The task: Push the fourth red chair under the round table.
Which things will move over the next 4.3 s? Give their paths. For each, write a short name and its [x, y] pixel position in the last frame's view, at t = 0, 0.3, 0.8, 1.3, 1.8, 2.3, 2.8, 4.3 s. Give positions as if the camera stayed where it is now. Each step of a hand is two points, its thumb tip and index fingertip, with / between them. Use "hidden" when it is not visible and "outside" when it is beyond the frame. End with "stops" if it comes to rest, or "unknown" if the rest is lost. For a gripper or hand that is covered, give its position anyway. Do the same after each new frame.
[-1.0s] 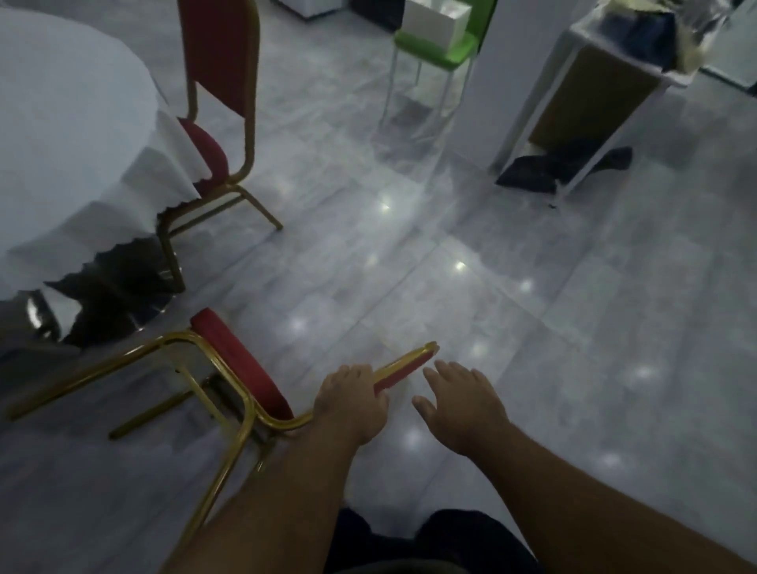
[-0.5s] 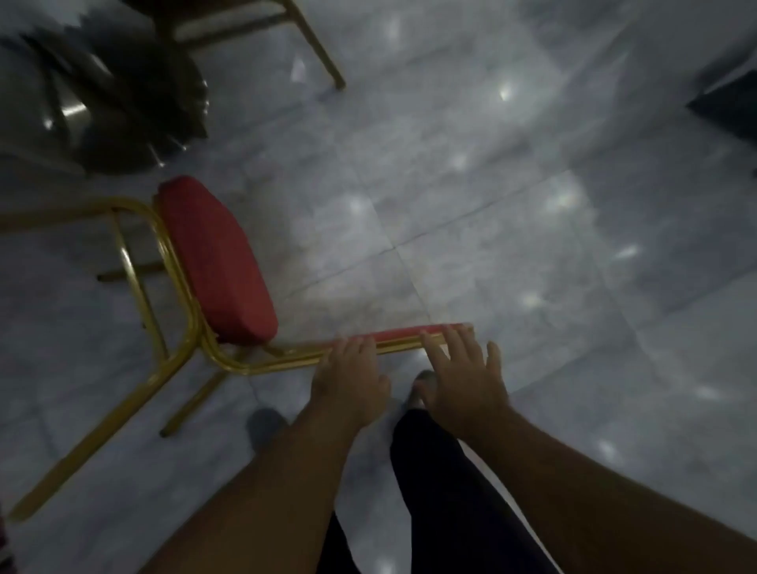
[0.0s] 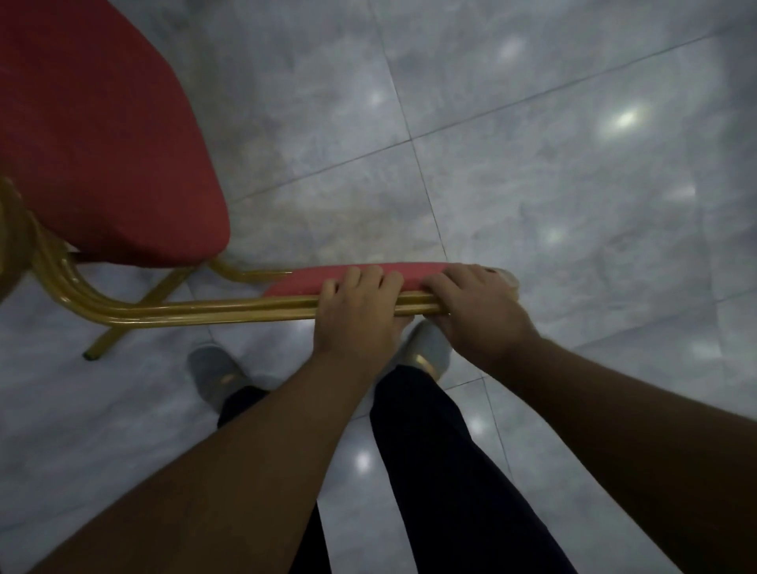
red chair with gold frame: [160, 201] [147, 197] outside outside outside outside outside hidden
left hand: [408, 316]/[393, 294] [395, 309]/[389, 291] [145, 550]/[122, 494] unknown
right hand: [429, 317]/[426, 287] [430, 325]/[425, 288] outside/[376, 535] unknown

